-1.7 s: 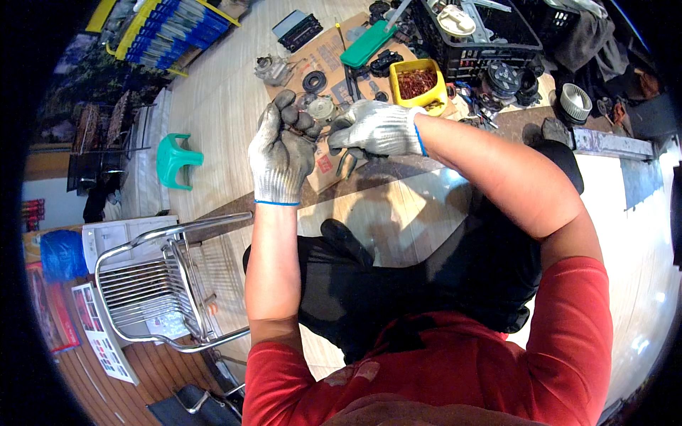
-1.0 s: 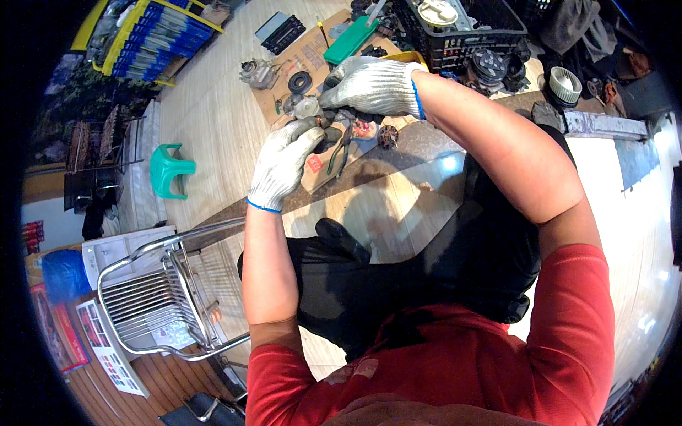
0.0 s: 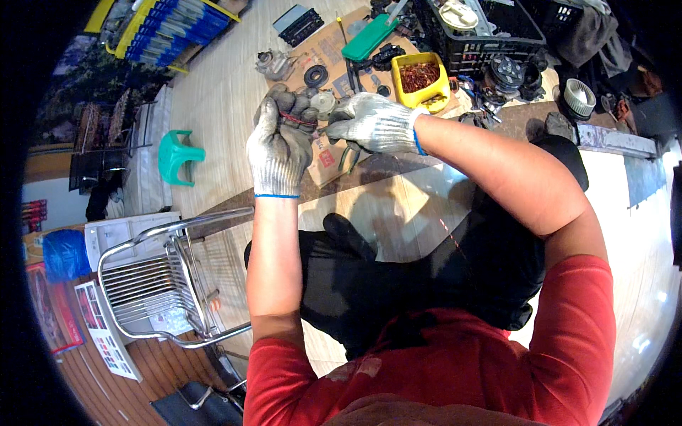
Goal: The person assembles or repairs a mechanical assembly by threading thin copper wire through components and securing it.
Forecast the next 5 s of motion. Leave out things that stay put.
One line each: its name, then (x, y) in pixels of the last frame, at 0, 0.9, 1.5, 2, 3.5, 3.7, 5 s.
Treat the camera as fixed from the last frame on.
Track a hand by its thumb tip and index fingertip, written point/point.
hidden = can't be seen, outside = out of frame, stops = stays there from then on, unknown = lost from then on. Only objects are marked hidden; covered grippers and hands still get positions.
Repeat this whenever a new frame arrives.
thin copper wire coil: (297, 120) (308, 126) (280, 115) (325, 123) (302, 135) (309, 110) (292, 112)
left hand: (262, 104)/(280, 90) (275, 102)/(295, 89) (247, 105)/(263, 89) (315, 127)/(329, 124) (269, 108)/(294, 104) (300, 116)/(323, 118) (262, 103)/(283, 86)
right hand: (337, 137)/(332, 131) (336, 109)/(329, 104) (321, 137)/(321, 146) (340, 105)/(353, 110) (341, 126)/(359, 131) (338, 105)/(365, 114) (323, 131)/(331, 136)

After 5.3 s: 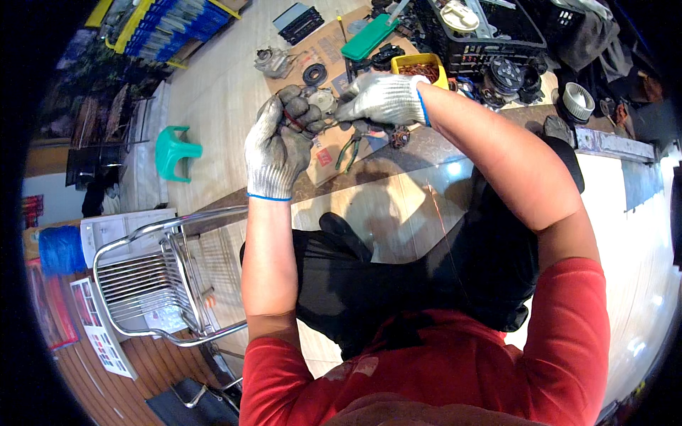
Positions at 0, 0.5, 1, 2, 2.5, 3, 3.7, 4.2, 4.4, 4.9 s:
thin copper wire coil: (295, 122) (334, 108) (306, 99) (302, 125) (322, 106) (305, 108) (286, 109) (253, 112) (226, 120) (214, 126)
left hand: (272, 98)/(297, 89) (329, 116)/(335, 109) (286, 97)/(311, 79) (291, 104)/(315, 99) (322, 114)/(328, 111) (286, 98)/(297, 89) (260, 102)/(277, 88) (220, 101)/(234, 89) (198, 112)/(211, 98) (184, 124)/(194, 108)
right hand: (336, 119)/(351, 126) (346, 95)/(345, 91) (321, 115)/(337, 124) (343, 107)/(363, 114) (331, 108)/(349, 108) (304, 118)/(316, 119) (310, 134)/(320, 131) (329, 130)/(332, 133) (333, 129)/(338, 133) (363, 115)/(374, 108)

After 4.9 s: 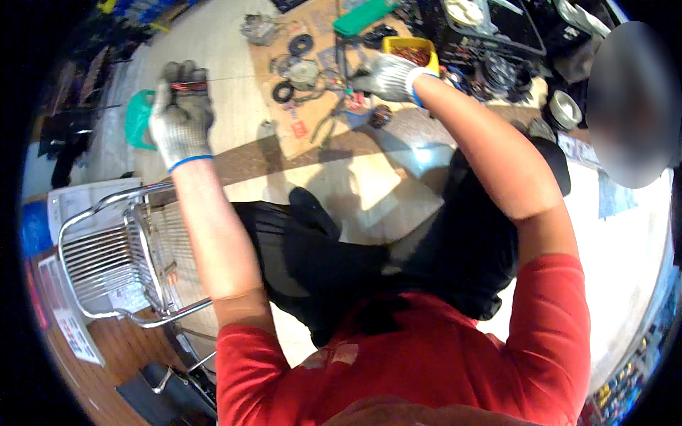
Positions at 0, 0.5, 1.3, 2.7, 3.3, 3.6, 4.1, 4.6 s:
thin copper wire coil: (189, 86) (238, 80) (268, 86) (316, 78) (305, 70) (299, 67) (315, 54) (312, 60)
left hand: (157, 84)/(170, 67) (206, 63)/(225, 52) (240, 62)/(263, 51) (314, 88)/(314, 86) (304, 69)/(306, 75) (269, 59)/(269, 53) (306, 71)/(302, 62) (300, 71)/(300, 76)
right hand: (349, 89)/(360, 83) (316, 66)/(314, 50) (311, 102)/(312, 99) (326, 84)/(318, 76) (321, 74)/(323, 66) (333, 57)/(334, 49) (338, 51)/(336, 51) (358, 38)/(360, 1)

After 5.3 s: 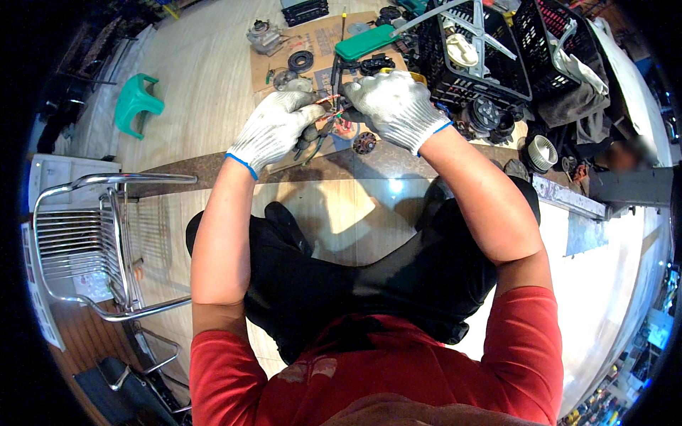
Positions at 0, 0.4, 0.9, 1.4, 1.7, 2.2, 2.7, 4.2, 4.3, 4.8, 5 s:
thin copper wire coil: (331, 105) (333, 111) (337, 108) (324, 136) (317, 161) (308, 117) (336, 129) (340, 124) (340, 124) (342, 130) (344, 132)
left hand: (318, 110)/(317, 114) (324, 113)/(318, 122) (319, 111)/(316, 114) (319, 131)/(313, 141) (316, 164)/(314, 167) (301, 123)/(301, 132) (324, 131)/(319, 140) (333, 138)/(315, 125) (334, 138)/(315, 126) (324, 141)/(316, 135) (322, 142)/(318, 136)
right hand: (361, 103)/(362, 98) (362, 111)/(366, 103) (365, 108)/(369, 101) (355, 133)/(359, 129) (350, 161)/(354, 155) (395, 111)/(388, 80) (360, 118)/(358, 112) (369, 118)/(367, 119) (369, 119)/(368, 119) (371, 128)/(368, 124) (372, 130)/(368, 127)

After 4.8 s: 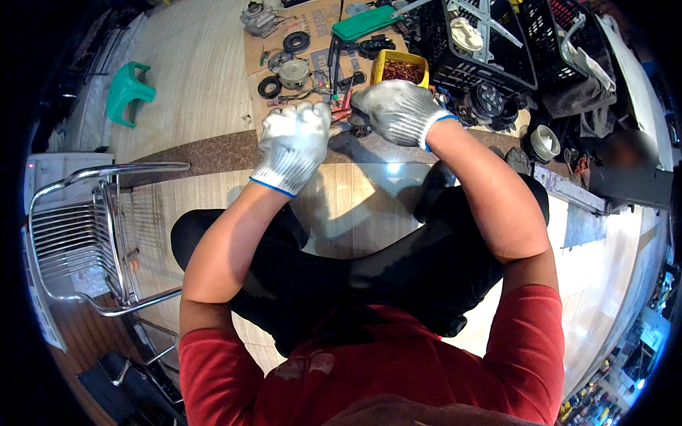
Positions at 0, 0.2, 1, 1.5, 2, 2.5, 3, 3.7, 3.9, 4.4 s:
thin copper wire coil: (341, 114) (343, 116) (344, 117) (342, 110) (341, 117) (340, 110) (342, 113) (354, 123) (357, 118) (350, 131)
left hand: (321, 125)/(313, 119) (319, 126)/(315, 120) (342, 126)/(331, 123) (335, 118)/(328, 144) (336, 128)/(328, 148) (321, 118)/(308, 92) (328, 129)/(314, 124) (343, 140)/(322, 136) (341, 136)/(322, 134) (352, 143)/(339, 131)
right hand: (372, 112)/(369, 108) (372, 115)/(369, 110) (374, 114)/(364, 106) (370, 99)/(359, 89) (378, 108)/(372, 102) (385, 101)/(377, 96) (386, 103)/(377, 97) (391, 113)/(384, 109) (389, 112)/(386, 108) (375, 122)/(377, 122)

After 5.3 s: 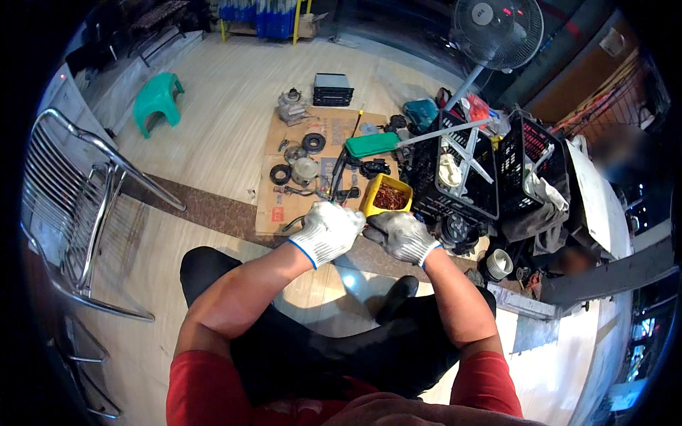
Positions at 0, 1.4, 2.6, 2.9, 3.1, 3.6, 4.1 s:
thin copper wire coil: (367, 226) (357, 239) (365, 228) (368, 230) (367, 231) hidden hidden
left hand: (352, 227)/(351, 220) (356, 246)/(352, 239) (351, 231)/(349, 226) stops
right hand: (370, 236)/(371, 223) (376, 242)/(369, 235) (370, 236)/(372, 232) stops

